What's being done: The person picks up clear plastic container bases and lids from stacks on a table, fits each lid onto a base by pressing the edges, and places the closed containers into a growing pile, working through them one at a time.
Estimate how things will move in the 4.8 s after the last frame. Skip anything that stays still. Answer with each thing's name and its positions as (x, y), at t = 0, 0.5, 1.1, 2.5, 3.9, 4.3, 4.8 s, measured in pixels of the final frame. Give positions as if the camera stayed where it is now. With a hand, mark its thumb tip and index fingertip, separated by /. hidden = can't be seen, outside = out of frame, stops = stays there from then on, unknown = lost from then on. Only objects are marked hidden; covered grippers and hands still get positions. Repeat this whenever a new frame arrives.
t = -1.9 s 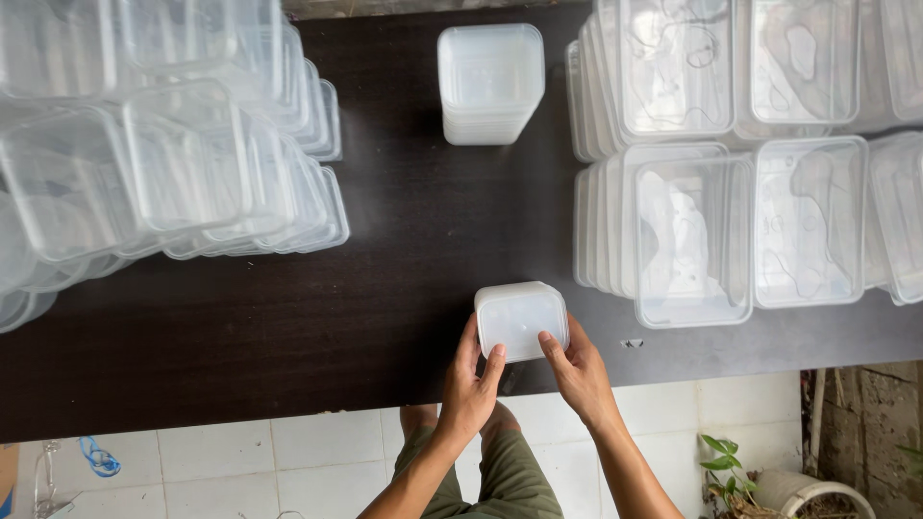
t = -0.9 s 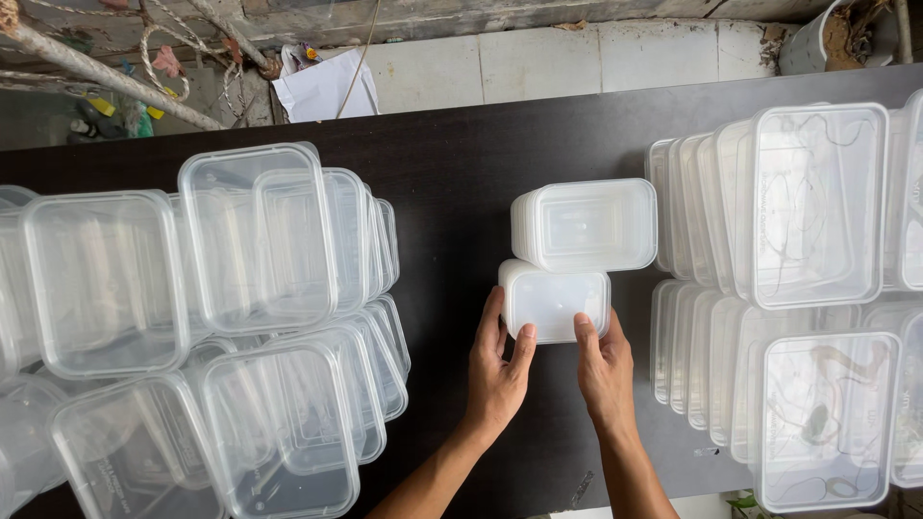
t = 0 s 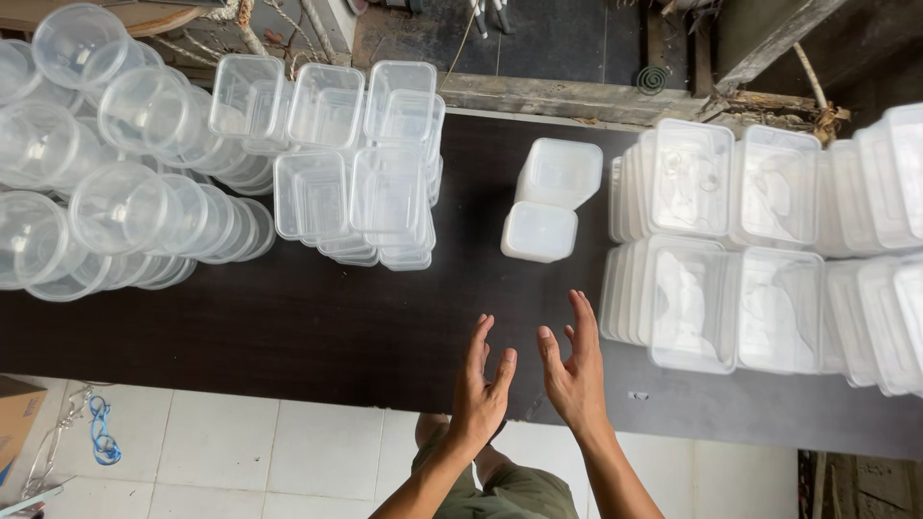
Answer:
clear rectangular container base: (692, 304) (692, 304) (666, 298) (567, 430) (544, 365) (506, 374) (506, 361)
clear rectangular lid: (692, 303) (692, 303) (668, 292) (591, 437) (571, 361) (531, 371) (534, 361)
left hand: (510, 353)/(490, 319) (622, 389)/(611, 351) (664, 367)/(664, 339) outside/(575, 383) outside/(465, 288) outside/(408, 315) outside/(434, 296)
right hand: (543, 327)/(574, 290) (661, 402)/(694, 373) (693, 372)/(692, 352) outside/(638, 351) outside/(608, 480) outside/(554, 472) outside/(556, 455)

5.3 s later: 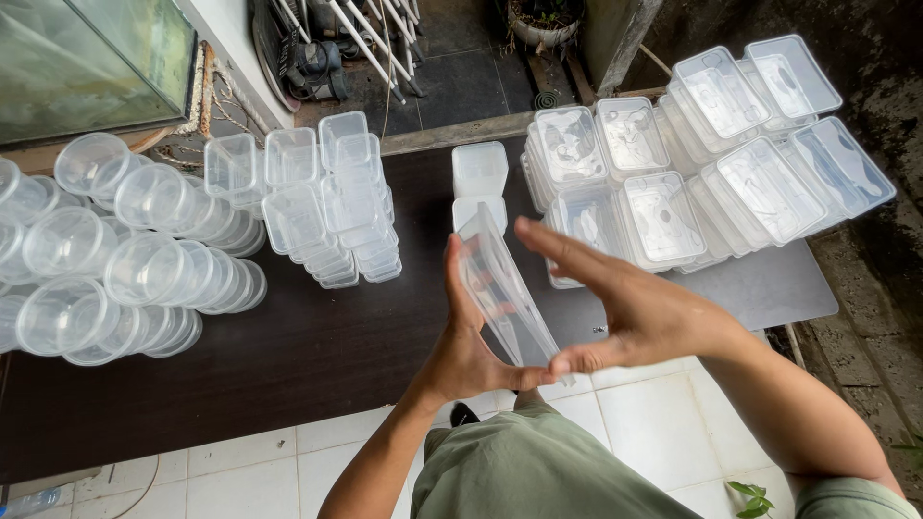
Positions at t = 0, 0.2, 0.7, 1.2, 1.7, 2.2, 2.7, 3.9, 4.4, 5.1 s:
clear rectangular container base: (500, 300) (528, 307) (516, 305) (509, 323) (508, 329) (495, 323) (483, 322) (477, 331) (468, 326) (442, 332)
clear rectangular lid: (519, 291) (542, 299) (529, 298) (566, 308) (538, 331) (501, 321) (485, 323) (481, 316) (513, 296) (526, 324)
left hand: (540, 385)/(451, 241) (547, 369)/(491, 258) (546, 356)/(515, 279) (515, 374)/(494, 263) (478, 364)/(480, 251) (474, 370)/(452, 270) (474, 369)/(451, 302) (468, 374)/(449, 313) (458, 372)/(429, 311) (460, 364)/(467, 352)
right hand: (551, 377)/(515, 224) (534, 328)/(507, 264) (557, 348)/(519, 266) (608, 319)/(556, 254) (545, 412)/(519, 309) (529, 388)/(498, 276) (515, 364)/(468, 300) (488, 350)/(455, 314) (523, 336)/(513, 255) (547, 361)/(557, 291)

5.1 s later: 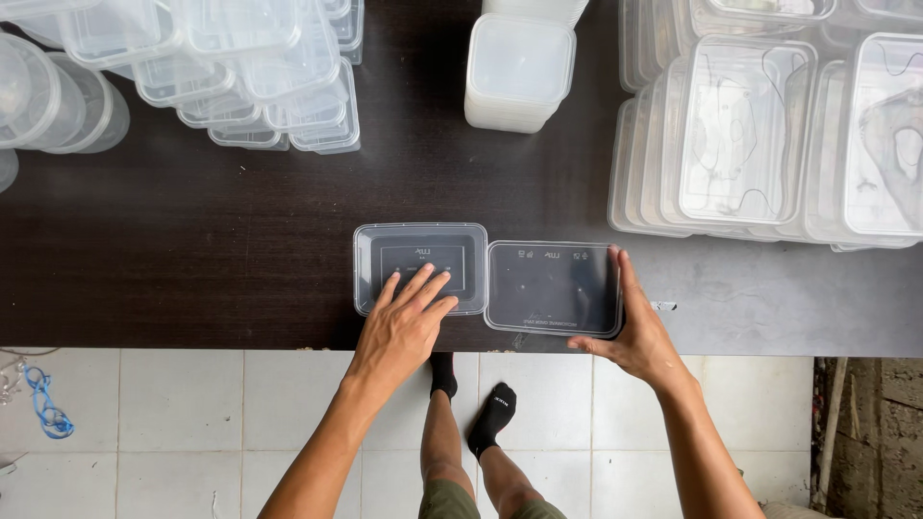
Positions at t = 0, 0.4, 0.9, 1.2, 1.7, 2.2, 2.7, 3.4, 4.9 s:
clear rectangular lid: (554, 287) (542, 279) (556, 268) stops
clear rectangular container base: hidden hidden (889, 156) (889, 156) (891, 166) (533, 308) (423, 344) (412, 343) (405, 319)
clear rectangular lid: (887, 133) (887, 133) (887, 133) (887, 133) (911, 160) (536, 308) (421, 343) (410, 340) (406, 318)
left hand: (437, 318)/(451, 301) (474, 342)/(455, 298) (684, 281)/(711, 240) (849, 261)/outside (848, 271)/outside (579, 402)/(598, 394) (480, 402)/(481, 394) (471, 413)/(469, 395) (370, 386)/(352, 296)
right hand: (568, 348)/(620, 247) (559, 336)/(582, 272) (721, 279)/(755, 259) (872, 257)/outside (878, 279)/outside (578, 424)/(610, 351) (484, 416)/(476, 350) (472, 413)/(462, 341) (350, 388)/(346, 325)

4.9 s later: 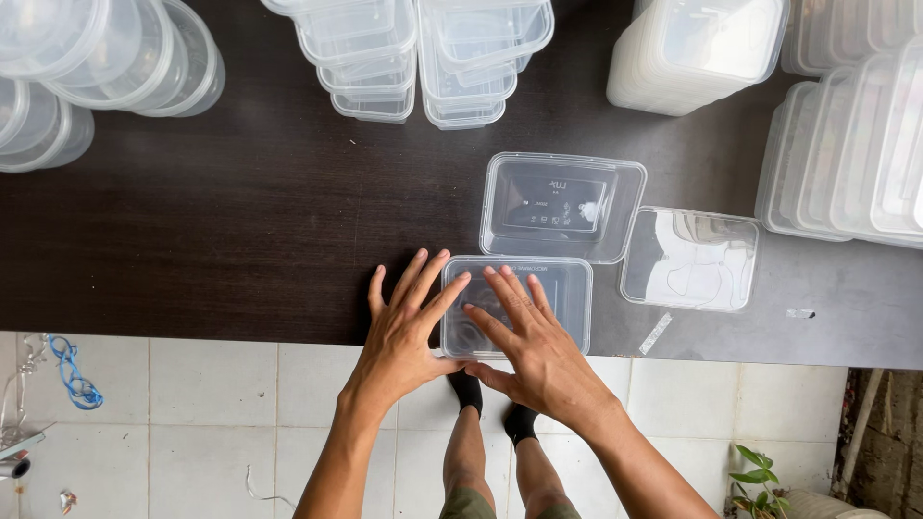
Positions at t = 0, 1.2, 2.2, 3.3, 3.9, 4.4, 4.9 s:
clear rectangular container base: (516, 307) (517, 297) (516, 297) (518, 299) (536, 295) stops
clear rectangular lid: (516, 306) (517, 296) (516, 295) (521, 315) (710, 350) (778, 331) (703, 285)
left hand: (475, 373)/(466, 279) (481, 348)/(431, 219) (479, 351)/(445, 228) (484, 353)/(440, 230) (483, 374)/(458, 230) (664, 381)/(738, 243) (640, 339)/(695, 222)
right hand: (466, 377)/(466, 311) (443, 289)/(458, 242) (467, 304)/(494, 231) (482, 364)/(535, 289) (642, 419)/(760, 329) (744, 409)/(873, 311) (702, 352)/(762, 269)

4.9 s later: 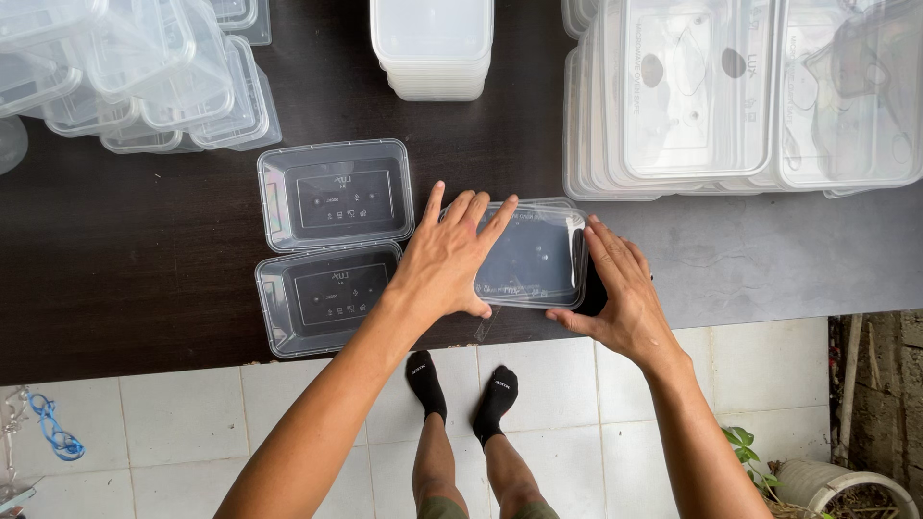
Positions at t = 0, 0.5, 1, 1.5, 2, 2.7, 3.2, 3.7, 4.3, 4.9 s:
clear rectangular lid: (519, 248) (518, 285) (509, 286) stops
clear rectangular container base: (332, 298) (332, 298) (332, 298) (332, 298) (346, 279) (327, 196) stops
clear rectangular lid: (516, 258) (518, 283) (509, 285) stops
clear rectangular container base: hidden hidden hidden hidden hidden hidden (687, 88) (657, 102) (432, 260) (292, 312)
clear rectangular lid: (695, 87) (695, 87) (695, 87) (695, 87) (695, 87) (695, 87) (695, 87) (655, 98) (435, 256) (298, 309)
left hand: (485, 321)/(507, 196) (479, 351)/(519, 235) (497, 357)/(519, 241) (330, 374)/(296, 300) (324, 347)/(273, 277) (343, 272)/(282, 187) (542, 261)/(530, 178) (608, 212)/(624, 156) (455, 351)/(422, 332) (333, 389)/(326, 378)
right hand: (546, 324)/(585, 231) (545, 348)/(578, 245) (541, 353)/(565, 253) (407, 357)/(400, 301) (420, 339)/(428, 263) (418, 259)/(429, 185) (614, 243)/(682, 174) (675, 221)/(675, 191) (450, 391)/(515, 246) (350, 404)/(360, 279)

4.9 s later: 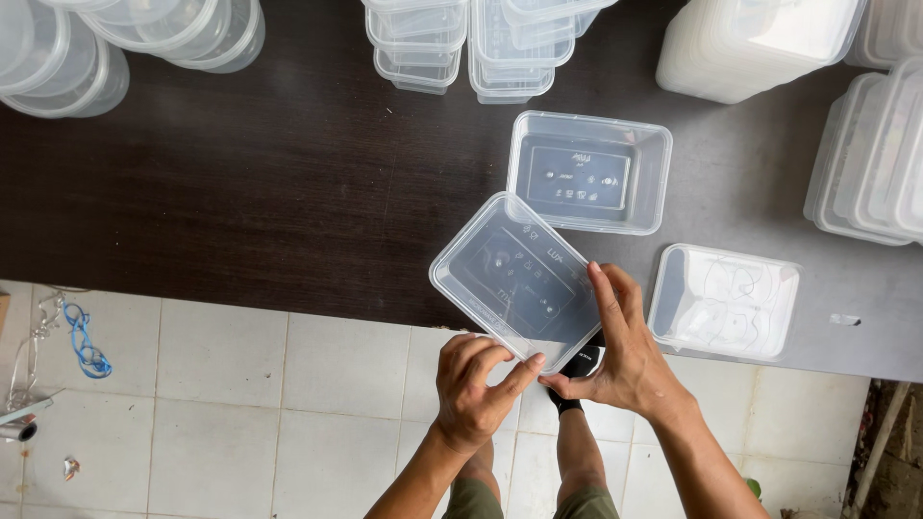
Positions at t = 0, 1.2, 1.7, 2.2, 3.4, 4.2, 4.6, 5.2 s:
clear rectangular container base: (522, 285) (560, 303) (559, 299) (560, 300) (574, 297) (569, 299) (578, 287) (575, 283)
clear rectangular lid: (522, 283) (552, 301) (547, 300) (550, 300) (575, 297) (568, 296) (577, 284) (580, 295)
left hand: (533, 370)/(543, 359) (558, 378)/(581, 296) (578, 376)/(600, 257) (590, 371)/(599, 294) (577, 363)/(589, 305) (560, 363)/(497, 268) (532, 333)/(505, 241) (527, 328)/(528, 287)
right hand: (544, 388)/(594, 268) (603, 377)/(611, 259) (602, 369)/(633, 235) (613, 289)/(627, 261) (535, 253)/(520, 245) (531, 263)/(513, 241) (540, 254)/(514, 244) (556, 286)/(541, 274)

